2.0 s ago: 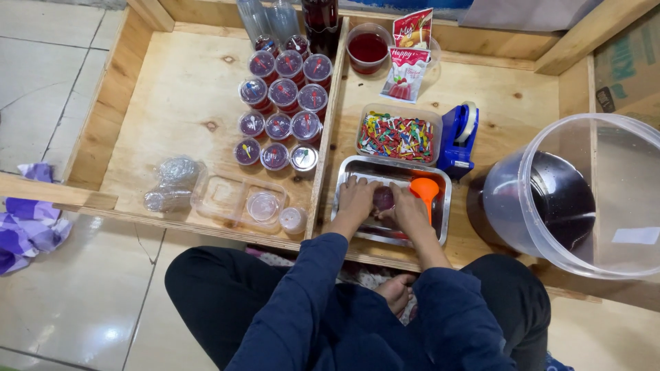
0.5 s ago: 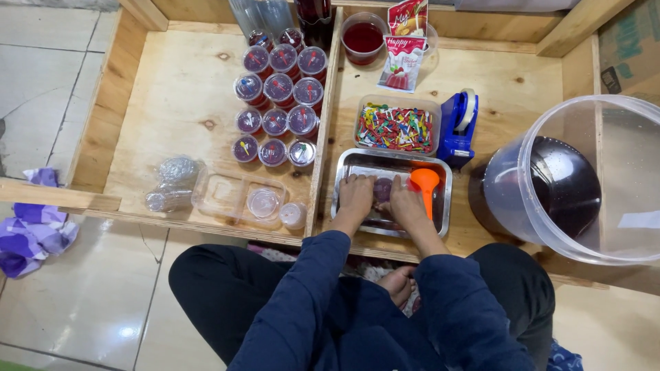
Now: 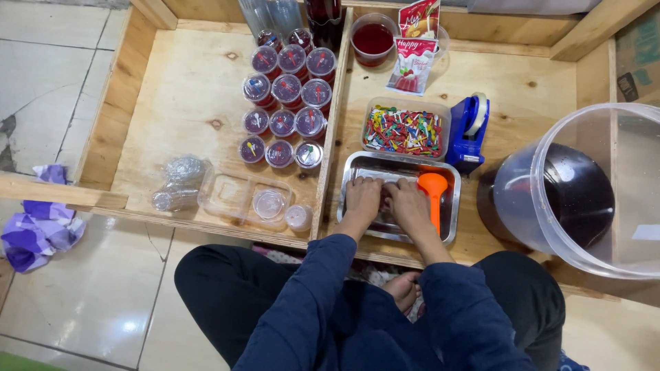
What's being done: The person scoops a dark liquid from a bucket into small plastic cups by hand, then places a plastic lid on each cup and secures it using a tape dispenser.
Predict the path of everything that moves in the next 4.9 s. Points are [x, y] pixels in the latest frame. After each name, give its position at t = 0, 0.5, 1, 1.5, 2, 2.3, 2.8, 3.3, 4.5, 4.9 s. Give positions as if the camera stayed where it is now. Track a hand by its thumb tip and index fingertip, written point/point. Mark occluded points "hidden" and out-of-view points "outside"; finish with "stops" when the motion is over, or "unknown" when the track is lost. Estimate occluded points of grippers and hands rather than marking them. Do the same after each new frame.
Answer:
lidded cup of dark red liquid: [386, 198] [384, 197] [385, 197] [390, 196] [400, 188] stops
left hand: [376, 186]/[381, 185] [376, 187]/[382, 185] [376, 188]/[381, 187] [376, 189]/[383, 187] [382, 205]/[381, 185] [385, 205]/[384, 184] [385, 205]/[383, 181] [404, 158]/[403, 153] [403, 153]/[402, 148] [408, 157]/[407, 158]
right hand: [386, 201]/[386, 188] [385, 198]/[387, 190] [383, 197]/[386, 190] [395, 189]/[394, 186] [471, 172]/[474, 180] [470, 200]/[476, 205] [456, 171]/[447, 163] [428, 154]/[424, 152] [428, 148]/[430, 146] [413, 151]/[414, 148]

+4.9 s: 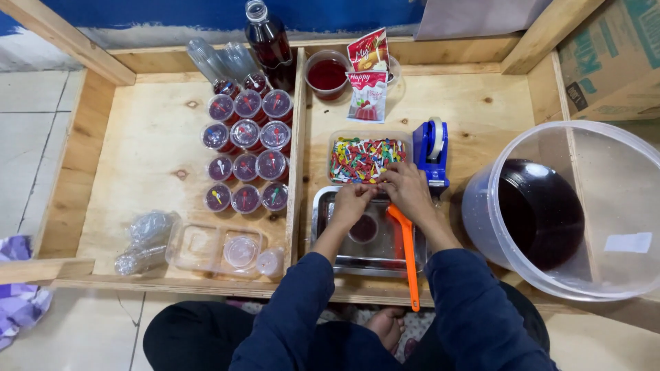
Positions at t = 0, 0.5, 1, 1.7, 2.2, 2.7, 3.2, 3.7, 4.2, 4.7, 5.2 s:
lidded cup of dark red liquid: [363, 228] [363, 228] [357, 217] [364, 216] stops
tiny red plastic spoon: [372, 187] [363, 211] stops
left hand: [376, 191]/[376, 191] [364, 219]/[361, 218] [364, 227]/[362, 222] [365, 228]/[363, 218] [400, 211]/[404, 189] [415, 186]/[427, 169] [417, 183]/[427, 171] [417, 184]/[427, 172] [412, 189]/[422, 173] [374, 204]/[376, 198] [357, 217]/[356, 214]
right hand: [380, 185]/[381, 182] [363, 210]/[365, 209] [361, 208]/[362, 206] [383, 195]/[382, 192] [444, 169]/[443, 163] [437, 163]/[438, 165] [441, 172]/[440, 175] [436, 178]/[432, 183] [438, 181]/[436, 183] [383, 202]/[383, 201] [362, 215]/[363, 213]

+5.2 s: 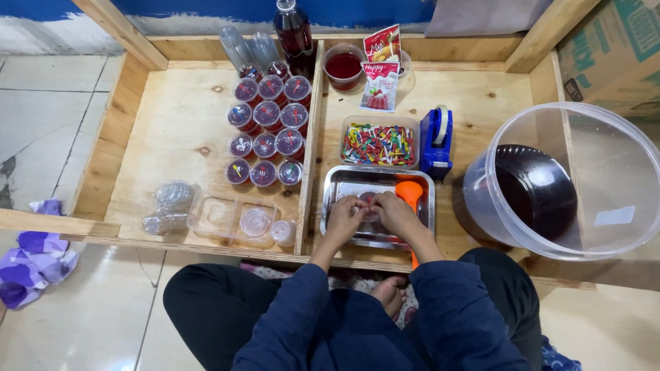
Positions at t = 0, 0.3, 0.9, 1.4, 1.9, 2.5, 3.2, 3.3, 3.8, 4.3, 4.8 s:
lidded cup of dark red liquid: [369, 205] [369, 205] [366, 206] [367, 206] [366, 207] [367, 209] [352, 211] [344, 207] [313, 198] [311, 173] [311, 170]
tiny red plastic spoon: [369, 204] [369, 204] [366, 205] [367, 204] [366, 205] [367, 207] [352, 209] [344, 205] [313, 196] [310, 171] [310, 168]
left hand: [368, 210]/[367, 207] [366, 209]/[363, 211] [365, 209]/[360, 210] [363, 208]/[350, 199] [369, 207]/[356, 204] [365, 209]/[358, 205] [347, 209]/[343, 203] [340, 208]/[335, 202] [311, 201]/[305, 195] [309, 178]/[303, 173] [310, 176]/[304, 169]
right hand: [373, 207]/[374, 206] [373, 208]/[376, 207] [371, 206]/[375, 206] [370, 206]/[380, 195] [370, 208]/[378, 201] [371, 209]/[378, 203] [372, 213]/[364, 199] [362, 218]/[349, 208] [335, 225]/[313, 210] [329, 204]/[314, 182] [321, 196]/[314, 179]

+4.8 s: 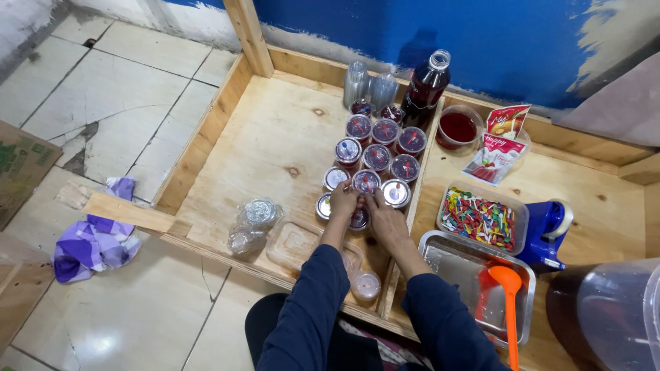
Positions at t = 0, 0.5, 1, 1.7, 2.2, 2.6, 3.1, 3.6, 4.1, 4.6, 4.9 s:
orange plastic ladle: [510, 306] [510, 306] [510, 306] [510, 306] [510, 306] [514, 311] outside outside [640, 316] [643, 337] [643, 297]
empty clear plastic cup: [365, 285] [365, 285] [366, 267] [401, 280] [510, 306] [564, 336] [563, 332] [575, 344] [560, 338] [558, 334] [557, 329]
left hand: [359, 190]/[353, 181] [359, 197]/[352, 185] [358, 241]/[355, 235] [369, 246]/[353, 228] [476, 286]/[449, 249] [502, 302]/[480, 258] [495, 297]/[476, 257] [501, 316]/[485, 273] [490, 313]/[476, 270] stops
right hand: [370, 212]/[366, 195] [372, 221]/[366, 202] [361, 271]/[361, 248] [393, 252]/[393, 234] [481, 283]/[476, 269] [476, 319]/[484, 299] outside outside/[655, 329] [594, 301]/[591, 291] [619, 312]/[616, 311] [622, 290]/[614, 290]

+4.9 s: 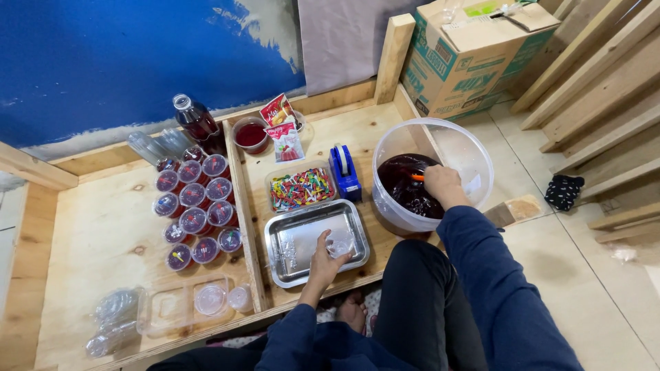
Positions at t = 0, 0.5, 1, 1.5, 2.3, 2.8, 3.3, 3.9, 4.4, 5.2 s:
orange plastic ladle: [418, 177] [418, 206] [434, 199] [406, 188] [421, 179] [422, 210] [426, 177] [421, 208] [406, 178] [415, 207]
right hand: [431, 176]/[431, 179] [426, 199]/[425, 203] [444, 183]/[444, 186] [419, 190]/[420, 188] [436, 178]/[431, 181] [431, 201]/[427, 204] [435, 182]/[434, 182] [427, 202]/[425, 202] [418, 167]/[415, 171] [418, 198]/[420, 200]

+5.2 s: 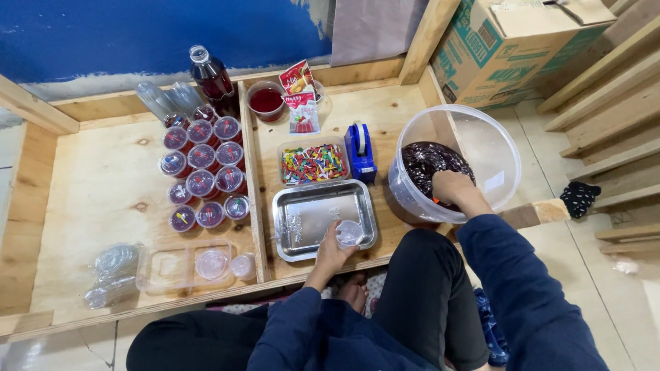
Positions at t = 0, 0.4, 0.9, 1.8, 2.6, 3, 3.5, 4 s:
orange plastic ladle: [436, 199] [426, 182] [445, 164] [425, 177] [424, 184] [434, 191] [445, 183] [426, 185]
right hand: [439, 190]/[440, 193] [435, 176]/[438, 178] [453, 167]/[454, 170] [435, 171]/[431, 170] [431, 178]/[430, 179] [448, 184]/[445, 185] [455, 179]/[454, 182] [422, 185]/[422, 184]

